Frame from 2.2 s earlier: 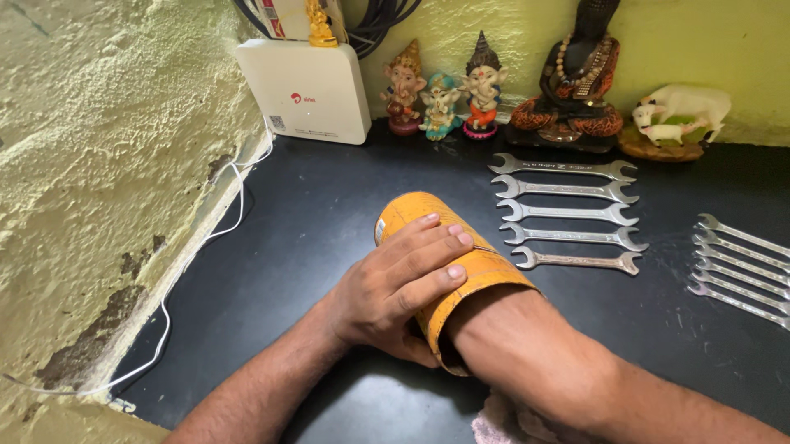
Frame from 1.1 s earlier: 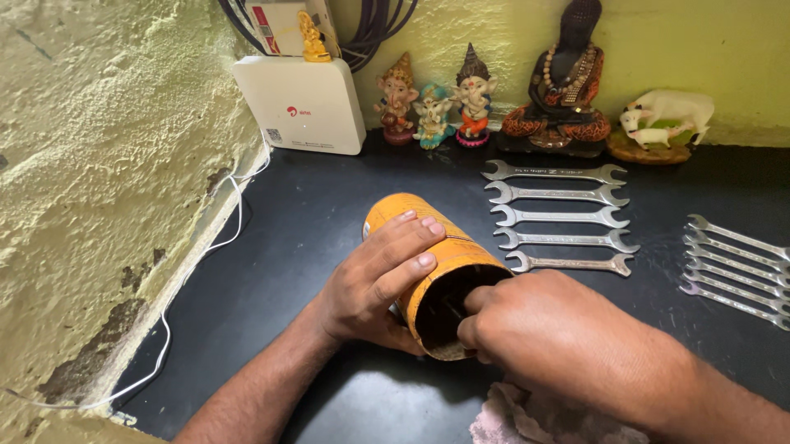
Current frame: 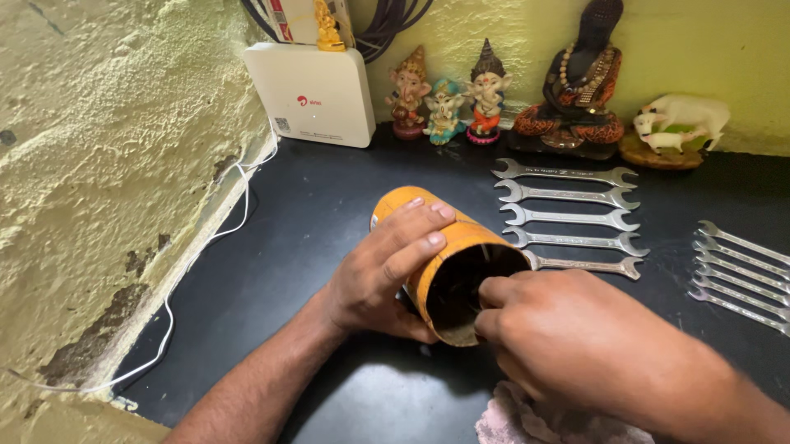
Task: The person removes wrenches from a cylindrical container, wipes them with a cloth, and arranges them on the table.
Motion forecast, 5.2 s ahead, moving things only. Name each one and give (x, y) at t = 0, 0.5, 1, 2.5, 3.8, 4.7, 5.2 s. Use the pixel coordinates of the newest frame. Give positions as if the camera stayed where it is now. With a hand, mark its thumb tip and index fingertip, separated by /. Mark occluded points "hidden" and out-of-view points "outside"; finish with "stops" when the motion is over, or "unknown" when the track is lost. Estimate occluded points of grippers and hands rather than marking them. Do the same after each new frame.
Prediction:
orange cylindrical container: (444, 257) (416, 228) (393, 211) (400, 199) stops
small steel open-end wrench: hidden (499, 241) (521, 192) (520, 263) (559, 336) (565, 332) (560, 324)
pink cloth: (537, 419) (537, 419) (537, 419) (564, 386) (600, 361) (610, 350) (604, 356)
left hand: (455, 326)/(440, 240) (441, 286)/(365, 182) (408, 236)/(341, 151) (513, 271)/(528, 278) (567, 351)/(572, 362) (559, 349)/(576, 348) (555, 343)/(571, 348)
right hand: (523, 366)/(513, 344) (574, 271)/(554, 251) (583, 180)/(578, 163) (622, 375)/(637, 367) (594, 343)/(590, 314) (611, 339)/(592, 304) (613, 328)/(594, 300)

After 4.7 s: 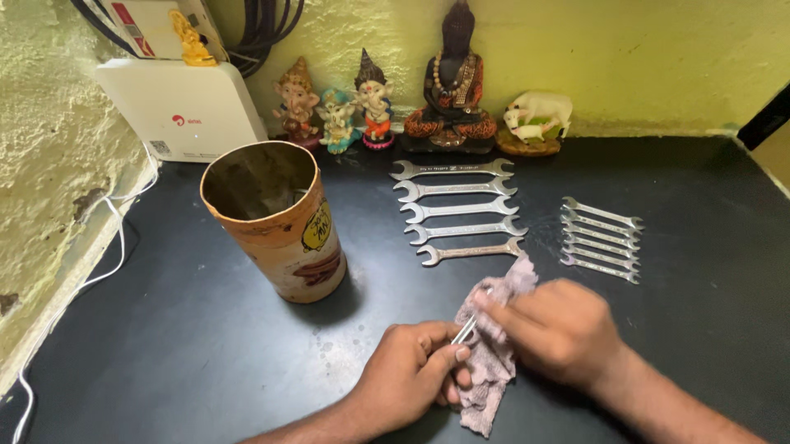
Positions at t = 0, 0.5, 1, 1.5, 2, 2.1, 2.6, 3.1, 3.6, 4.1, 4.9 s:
pink cloth: (491, 345) (490, 351) (489, 347) (485, 360) (483, 360) (484, 361) (474, 378) (460, 389) (464, 388) (461, 397) (462, 396)
left hand: (462, 348)/(477, 342) (458, 343)/(473, 343) (455, 334)/(471, 337) (454, 333)/(466, 350) (458, 333)/(457, 341) (458, 335)/(458, 343) (457, 339)/(458, 345) (451, 335)/(446, 334) (448, 333)/(461, 311) (449, 348)/(462, 329) (447, 339)/(457, 317)
right hand: (500, 329)/(478, 301) (503, 317)/(481, 295) (506, 304)/(490, 282) (499, 310)/(489, 315) (511, 297)/(499, 311) (510, 296)/(497, 311) (509, 310)/(481, 333) (467, 358)/(451, 329) (477, 340)/(463, 344) (478, 356)/(456, 358) (480, 366)/(476, 375)

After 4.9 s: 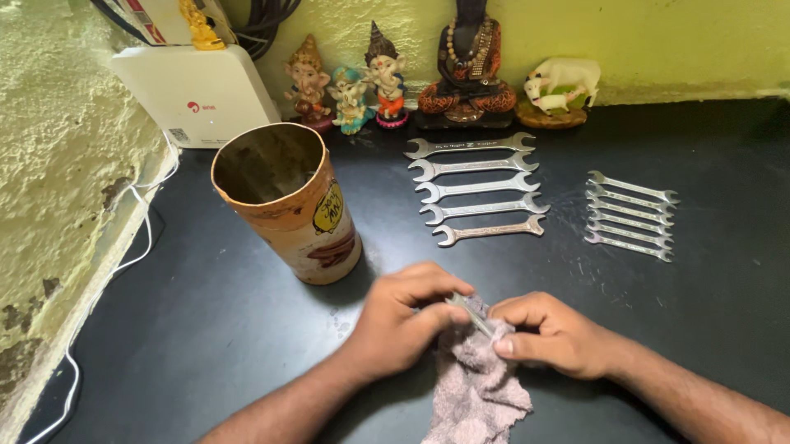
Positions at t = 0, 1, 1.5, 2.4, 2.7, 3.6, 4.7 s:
small steel open-end wrench: (484, 326) (492, 338) (490, 342) (500, 355) (483, 326) (483, 297) (483, 302)
pink cloth: (476, 376) (477, 382) (477, 383) (482, 389) (482, 384) (479, 343) (476, 349)
left hand: (461, 320)/(472, 297) (462, 317)/(472, 295) (478, 348)/(496, 326) (478, 342)/(490, 318) (453, 313)/(465, 289) (462, 308)/(463, 293) (462, 314)/(458, 294)
right hand: (495, 347)/(492, 356) (502, 356)/(492, 360) (497, 355)/(479, 356) (497, 364)/(493, 365) (501, 356)/(511, 366) (520, 293)/(509, 276) (519, 307)/(516, 302)

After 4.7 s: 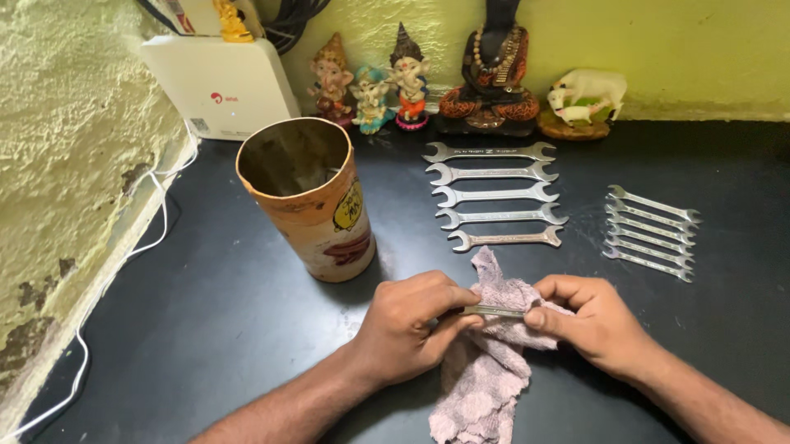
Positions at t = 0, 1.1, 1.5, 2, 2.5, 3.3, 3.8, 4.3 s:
small steel open-end wrench: (496, 311) (494, 306) (517, 317) (488, 292) (496, 315) (499, 316) (508, 331) (502, 326)
pink cloth: (486, 358) (487, 355) (490, 352) (487, 345) (490, 362) (495, 364) (505, 375) (516, 378)
left hand: (477, 322)/(475, 301) (469, 298)/(474, 306) (473, 301)/(484, 310) (457, 283)/(464, 295) (479, 309)/(488, 314) (476, 305)/(486, 310) (493, 336)/(511, 328) (490, 327)/(490, 323)
right hand: (531, 317)/(528, 312) (538, 311)/(532, 303) (533, 317)/(534, 303) (562, 311)/(535, 264) (537, 321)/(504, 294) (540, 322)/(500, 298) (521, 328)/(492, 295) (514, 344)/(492, 297)

